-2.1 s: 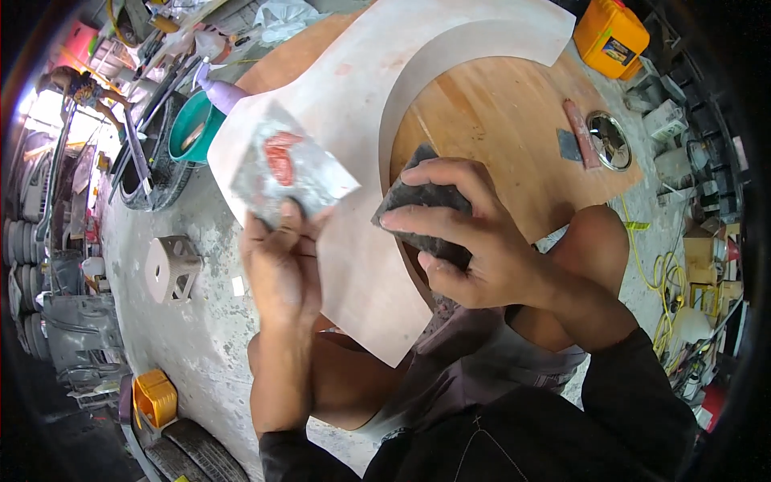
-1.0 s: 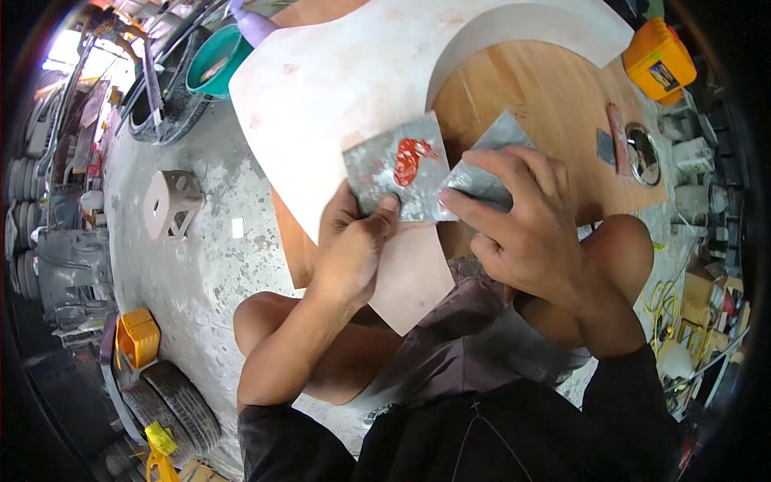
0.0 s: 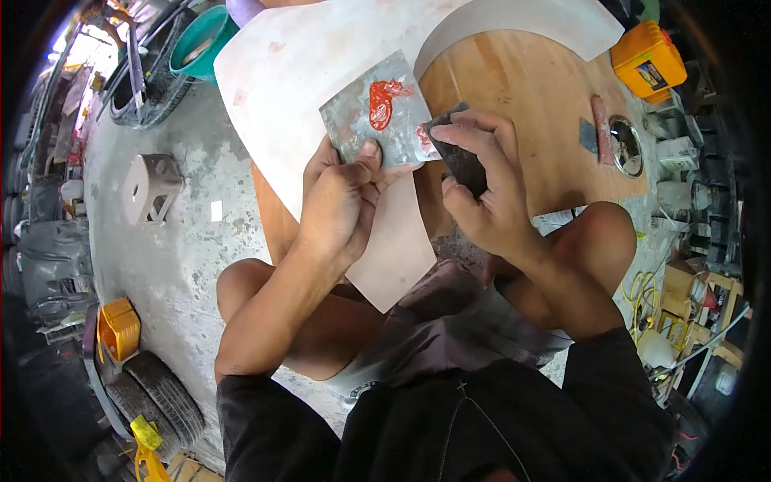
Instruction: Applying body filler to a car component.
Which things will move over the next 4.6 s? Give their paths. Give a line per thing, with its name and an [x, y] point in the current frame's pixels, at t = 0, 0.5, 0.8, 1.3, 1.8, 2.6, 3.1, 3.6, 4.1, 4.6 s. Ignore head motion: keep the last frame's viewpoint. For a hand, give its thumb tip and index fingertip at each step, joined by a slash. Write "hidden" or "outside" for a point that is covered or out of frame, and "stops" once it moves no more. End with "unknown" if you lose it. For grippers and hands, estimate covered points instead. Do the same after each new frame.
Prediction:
metal mixing plate with red paste: [379, 116] [360, 104] [379, 84] [387, 75] [345, 72] [383, 83] [371, 78] [362, 94] [280, 68] [353, 81]
dark gray metal scraper: [460, 147] [472, 139] [443, 154] [478, 132] [470, 134] [486, 104] [449, 127] [440, 120] [421, 130] [460, 141]
left hand: [372, 145]/[376, 115] [355, 140]/[354, 110] [363, 116]/[364, 89] [389, 114]/[364, 78] [337, 106]/[333, 78] [379, 114]/[382, 92] [370, 112]/[371, 86] [356, 127]/[336, 101] [283, 100]/[275, 75] [361, 132]/[352, 83]
right hand: [454, 178]/[441, 132] [515, 146]/[466, 85] [446, 168]/[428, 113] [483, 163]/[456, 112] [478, 186]/[452, 111] [495, 157]/[459, 117] [453, 171]/[435, 111] [436, 172]/[422, 120] [428, 184]/[406, 138] [458, 180]/[436, 115]

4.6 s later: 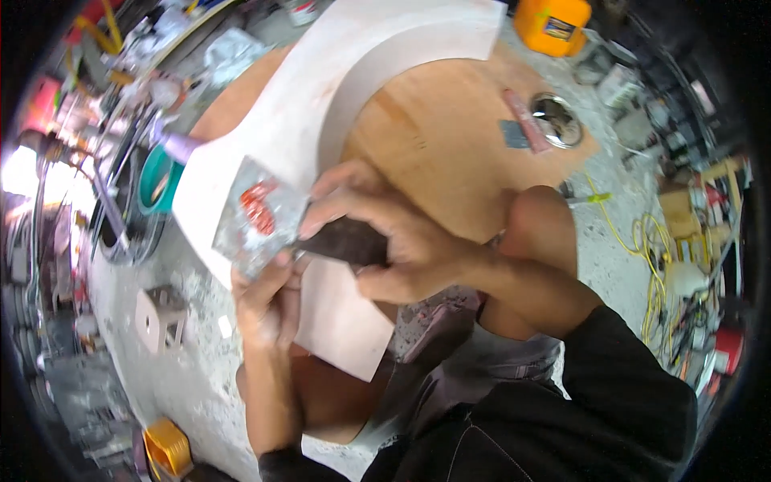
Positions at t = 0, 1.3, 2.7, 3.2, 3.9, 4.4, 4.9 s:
metal mixing plate with red paste: [259, 217] [278, 241] [291, 248] [291, 235] [280, 246] [229, 229] [253, 243]
dark gray metal scraper: [343, 239] [348, 251] [363, 218] [360, 239] [349, 235] [339, 237] [346, 207]
left hand: [277, 257]/[262, 215] [282, 270]/[275, 244] [306, 277]/[295, 252] [307, 268]/[297, 234] [298, 273]/[275, 247] [251, 253]/[230, 231] [273, 270]/[255, 234]
right hand: [359, 267]/[311, 231] [377, 285]/[319, 277] [374, 276]/[331, 260] [379, 278]/[333, 242] [367, 259]/[320, 237] [365, 270]/[312, 258] [367, 233]/[331, 215]

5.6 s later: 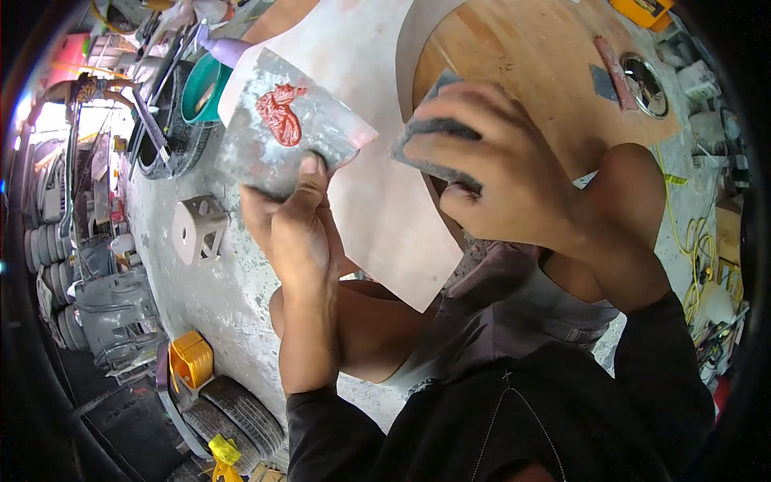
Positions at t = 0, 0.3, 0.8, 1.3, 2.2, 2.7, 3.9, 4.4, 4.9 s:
metal mixing plate with red paste: [292, 124] [338, 123] [366, 140] [356, 127] [319, 148] [330, 131] [330, 129] [349, 137] [349, 118]
dark gray metal scraper: [443, 130] [431, 129] [467, 115] [434, 159] [427, 167] [434, 126] [447, 140] [429, 156] [429, 147]
left hand: [319, 157]/[283, 127] [362, 157]/[342, 122] [376, 177]/[358, 143] [372, 161]/[361, 132] [339, 162]/[298, 144] [342, 165]/[319, 122] [342, 156]/[317, 123] [365, 170]/[326, 143] [363, 155]/[341, 122]
right hand: [454, 179]/[421, 151] [448, 167]/[415, 141] [490, 178]/[447, 161] [456, 198]/[422, 158] [459, 189]/[415, 169] [450, 155]/[413, 128] [457, 152]/[424, 120] [445, 190]/[411, 160] [447, 190]/[405, 160]

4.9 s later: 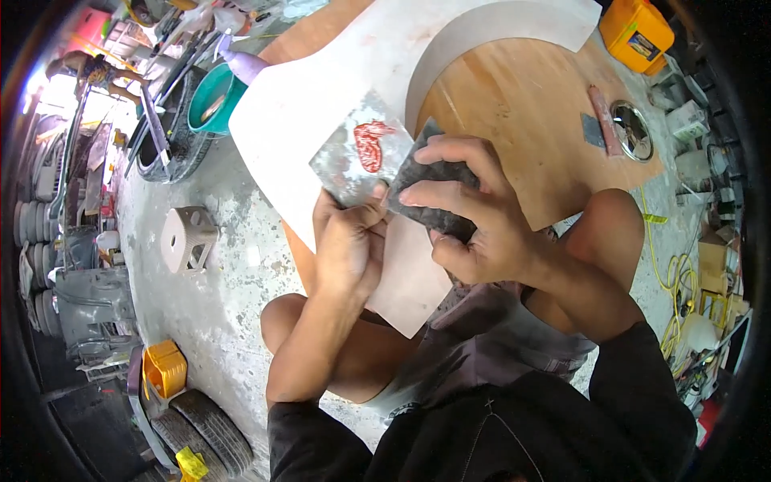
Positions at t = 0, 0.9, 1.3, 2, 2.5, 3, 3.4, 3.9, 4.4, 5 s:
metal mixing plate with red paste: [361, 151] [189, 199] [200, 197] [212, 188] [229, 202] [224, 200] [220, 177] [254, 183] [197, 188] [175, 256]
dark gray metal scraper: [434, 184] [534, 121] [532, 125] [537, 109] [542, 128] [544, 122] [525, 101] [336, 140] [330, 165] [369, 26]
left hand: [371, 186]/[353, 153] [196, 219]/[194, 196] [206, 216]/[207, 194] [215, 208]/[215, 184] [226, 234]/[223, 202] [221, 229]/[221, 202] [220, 201]/[218, 172] [259, 213]/[249, 171] [195, 223]/[179, 201] [179, 286]/[185, 269]
right hand: [445, 224]/[413, 195] [598, 112]/[525, 72] [622, 113]/[528, 43] [581, 118]/[524, 62] [568, 128]/[553, 85] [567, 100]/[558, 85] [536, 93]/[535, 68] [394, 185]/[327, 195] [369, 185]/[319, 189] [390, 25]/[351, 33]

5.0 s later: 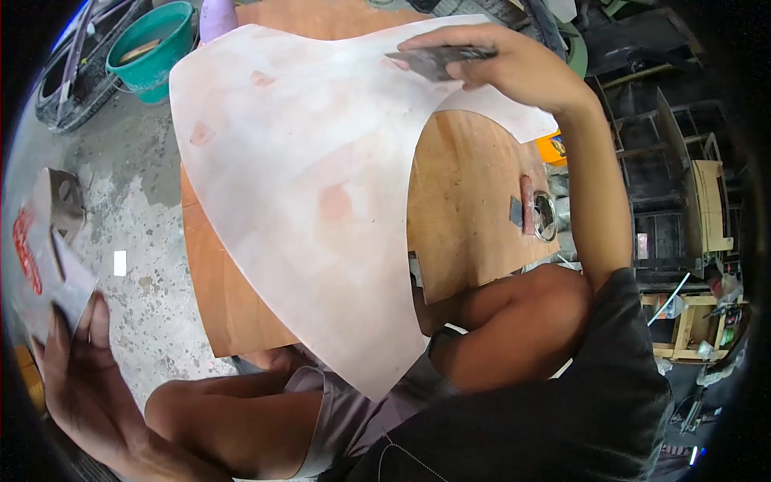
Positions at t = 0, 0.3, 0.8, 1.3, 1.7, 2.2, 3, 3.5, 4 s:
metal mixing plate with red paste: [46, 265] [42, 304] [47, 296] [72, 281] [95, 254] [193, 173] [113, 147] [105, 149] [124, 146]
dark gray metal scraper: [440, 60] [397, 59] [375, 72] [408, 86] [414, 59] [322, 210] [349, 153] [388, 82] [410, 99]
left hand: [53, 325]/[58, 292] [53, 345]/[54, 317] [59, 336]/[59, 309] [73, 331]/[68, 295] [109, 313]/[101, 267] [208, 229]/[199, 182] [128, 197]/[117, 166] [112, 210]/[117, 175] [143, 194]/[138, 156]
right hand: [460, 73]/[414, 53] [416, 65]/[378, 62] [401, 74]/[362, 72] [430, 88]/[386, 87] [428, 75]/[396, 45] [344, 261]/[292, 271] [400, 175]/[329, 179] [421, 86]/[372, 84] [445, 98]/[394, 96]

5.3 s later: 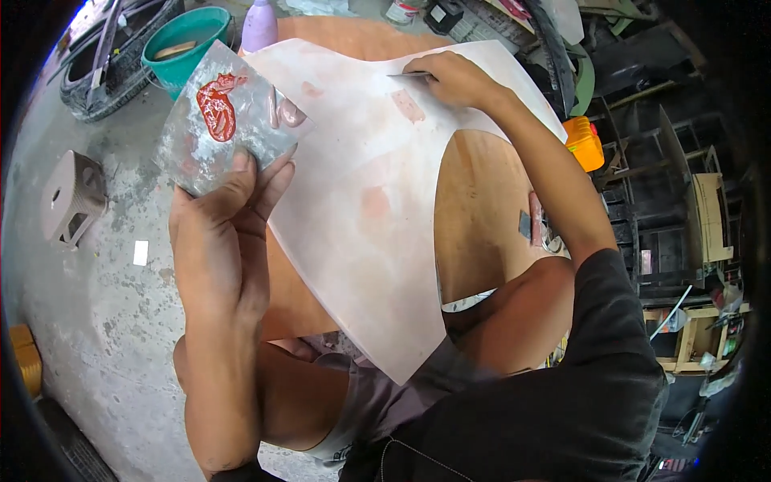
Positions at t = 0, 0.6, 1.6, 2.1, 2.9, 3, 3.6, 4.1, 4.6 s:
metal mixing plate with red paste: [229, 120] [233, 111] [323, 142] [271, 121] [260, 120] [254, 119] [292, 142] [260, 123] [264, 125]
dark gray metal scraper: [412, 75] [415, 120] [423, 175] [415, 174] [429, 82] [435, 87] [400, 148] [421, 79] [481, 116]
left hand: [240, 163]/[239, 138] [236, 161]/[239, 132] [328, 182]/[314, 149] [277, 167]/[242, 137] [257, 167]/[245, 137] [258, 170]/[247, 139] [275, 196]/[271, 156] [259, 165]/[251, 140] [257, 193]/[246, 148]
right hand: [436, 81]/[412, 73] [439, 125]/[413, 115] [421, 202]/[402, 176] [448, 200]/[399, 182] [451, 88]/[419, 80] [458, 90]/[424, 83] [428, 182]/[386, 163] [442, 86]/[414, 74] [487, 139]/[466, 107]

